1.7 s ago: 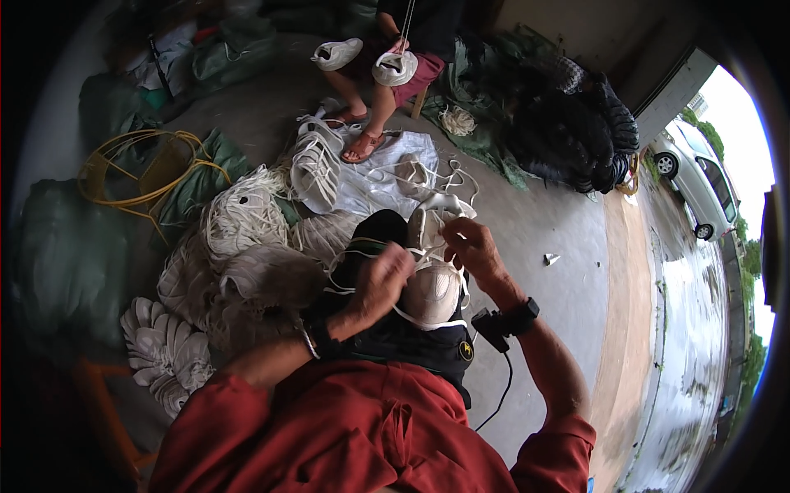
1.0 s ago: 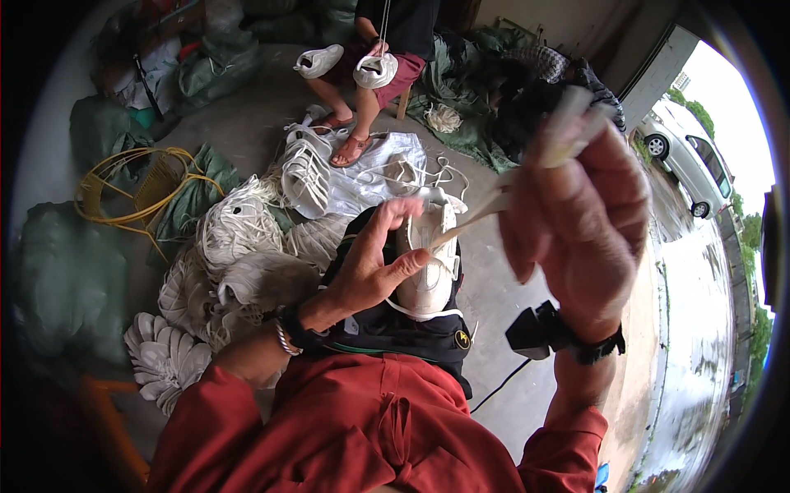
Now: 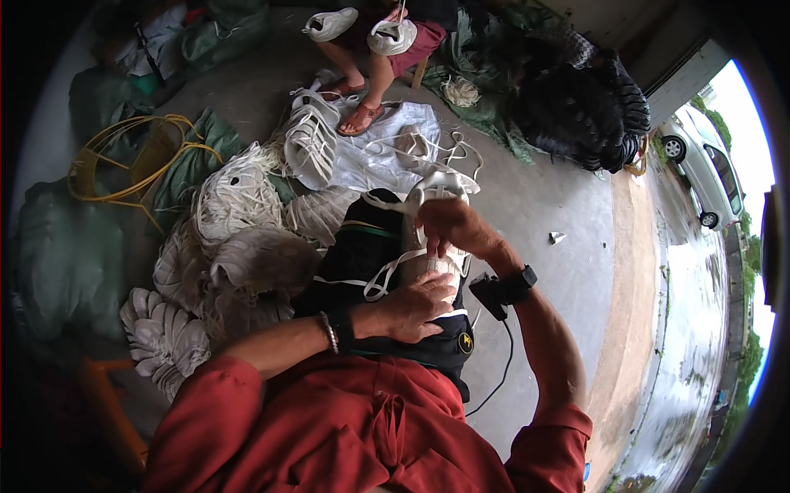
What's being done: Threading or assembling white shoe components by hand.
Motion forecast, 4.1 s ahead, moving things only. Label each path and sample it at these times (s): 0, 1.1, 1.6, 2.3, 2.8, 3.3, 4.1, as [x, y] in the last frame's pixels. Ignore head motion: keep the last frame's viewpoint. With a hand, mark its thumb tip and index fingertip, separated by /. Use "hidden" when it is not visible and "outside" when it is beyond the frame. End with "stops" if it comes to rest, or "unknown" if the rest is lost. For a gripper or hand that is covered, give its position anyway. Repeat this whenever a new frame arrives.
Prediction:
white sneaker: [434, 249] [436, 248] [434, 249] [436, 249] [435, 249] [437, 273] [440, 258]
flat white shoelace: [402, 260] [492, 183] [486, 177] [475, 164] [486, 182] [486, 165] [374, 174]
left hand: [435, 329]/[449, 313] [423, 248]/[423, 245] [419, 249]/[421, 242] [420, 247]/[416, 240] [419, 252]/[416, 246] [465, 194]/[465, 226] [256, 66]/[301, 77]
right hand: [430, 211]/[423, 223] [629, 75]/[596, 66] [602, 67]/[568, 66] [591, 61]/[537, 56] [648, 37]/[575, 41] [527, 98]/[515, 94] [460, 245]/[457, 241]

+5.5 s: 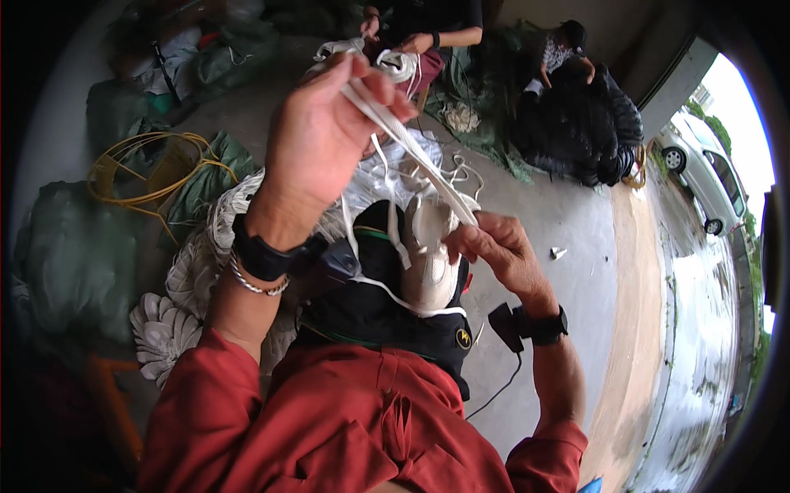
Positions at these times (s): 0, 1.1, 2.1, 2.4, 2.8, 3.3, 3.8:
flat white shoelace: [417, 154] [282, 156] [437, 217] [440, 203] [448, 204] [417, 212] [424, 241]
left hand: [336, 58]/[361, 72] [193, 66]/[214, 66] [429, 302]/[437, 285] [443, 322]/[454, 303] [437, 267]/[435, 250] [407, 135]/[414, 159] [299, 174]/[306, 176]
right hand: [466, 232]/[455, 252] [467, 297]/[461, 305] [487, 162]/[468, 178] [450, 126]/[433, 139] [484, 111]/[461, 122] [459, 230]/[452, 244] [529, 183]/[523, 180]

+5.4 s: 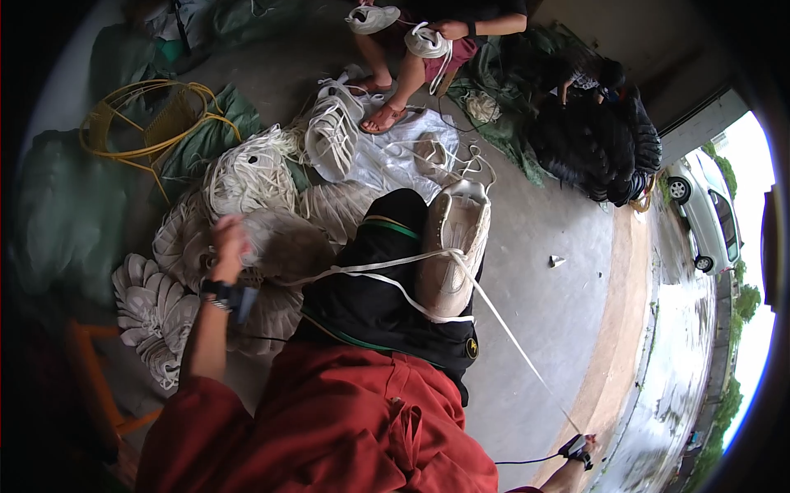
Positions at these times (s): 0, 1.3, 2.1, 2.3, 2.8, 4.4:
flat white shoelace: [451, 254] [449, 257] [439, 248] [442, 251] [419, 255] [457, 267]
left hand: [241, 223]/[244, 220] [431, 242]/[426, 244] [425, 237]/[421, 239] [423, 240]/[424, 235] [415, 238]/[432, 231] [445, 249]/[452, 233]
right hand: [601, 416]/[602, 416] [475, 260]/[471, 262] [465, 249]/[466, 247] [468, 245]/[468, 242] [430, 234]/[435, 220] [473, 245]/[475, 237]

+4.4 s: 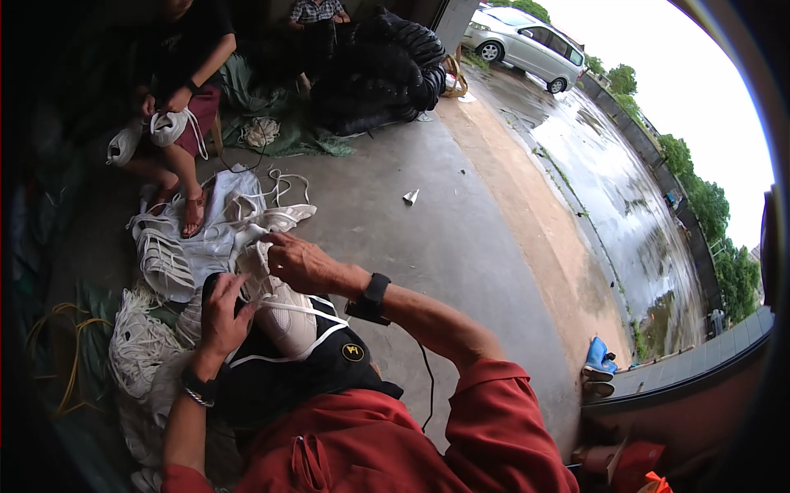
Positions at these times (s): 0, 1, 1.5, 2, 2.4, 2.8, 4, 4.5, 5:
flat white shoelace: [274, 303] [280, 299] [277, 292] [254, 288] [207, 301] [267, 281] [264, 294] [278, 277] [275, 282]
left hand: [253, 298]/[247, 282] [267, 289]/[266, 290] [273, 280]/[277, 281] [217, 281]/[216, 284] [160, 315]/[163, 318] [172, 294]/[176, 293] [260, 316]/[256, 308] [250, 299]/[246, 301] [261, 296]/[258, 291]
right hand: [275, 273]/[273, 265] [291, 278]/[282, 270] [288, 273]/[282, 270] [287, 279]/[286, 274] [249, 317]/[244, 317] [435, 128]/[431, 132] [271, 273]/[277, 267] [327, 236]/[338, 231] [308, 266]/[300, 263]

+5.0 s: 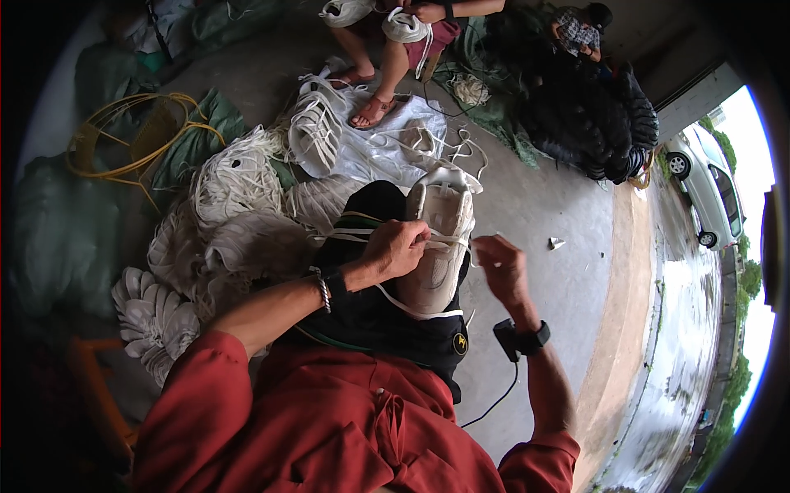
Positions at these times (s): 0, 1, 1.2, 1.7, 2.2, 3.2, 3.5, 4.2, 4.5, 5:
flat white shoelace: [444, 240] [439, 238] [433, 235] [403, 221] [396, 220] [432, 236] [446, 239] [445, 243] stops
left hand: [422, 242]/[423, 236] [423, 231]/[420, 228] [413, 226]/[408, 214] [359, 192]/[348, 206] [434, 254]/[409, 247] [145, 202]/[148, 197] [201, 221]/[198, 219] [410, 239]/[412, 233] [405, 227]/[407, 221] [404, 223]/[404, 213]
right hand: [482, 251]/[478, 243] [450, 249]/[458, 246] [457, 247]/[461, 248] [449, 246]/[453, 245] [452, 239]/[452, 231] [658, 308]/[658, 305] [641, 343]/[639, 341] [585, 393]/[584, 392] [571, 368]/[571, 363] [558, 350]/[557, 345]

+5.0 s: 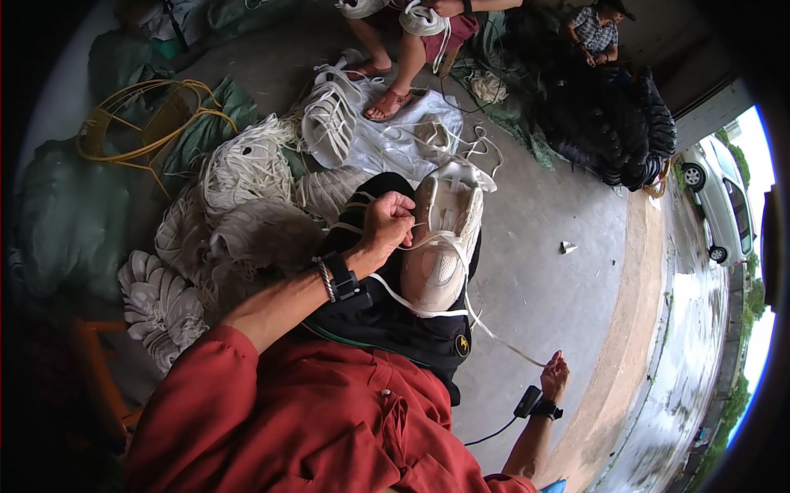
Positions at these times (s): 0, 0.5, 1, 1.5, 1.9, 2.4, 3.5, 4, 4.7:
flat white shoelace: [449, 240] [449, 240] [450, 241] [439, 239] [410, 240] [409, 239] [453, 247] [456, 251] [456, 254]
left hand: [412, 218]/[413, 208] [418, 219]/[418, 197] [415, 213]/[420, 189] [425, 218]/[432, 192] [411, 223]/[407, 221] [413, 219]/[427, 203] [451, 237]/[454, 233] [465, 234]/[461, 240] [447, 222]/[449, 220]
right hand: [563, 358]/[561, 353] [552, 340]/[549, 341] [541, 320]/[537, 321] [455, 226]/[456, 217] [427, 222]/[430, 216] [433, 225]/[433, 208] [470, 242]/[466, 246] [478, 234]/[476, 217] [473, 234]/[470, 226]

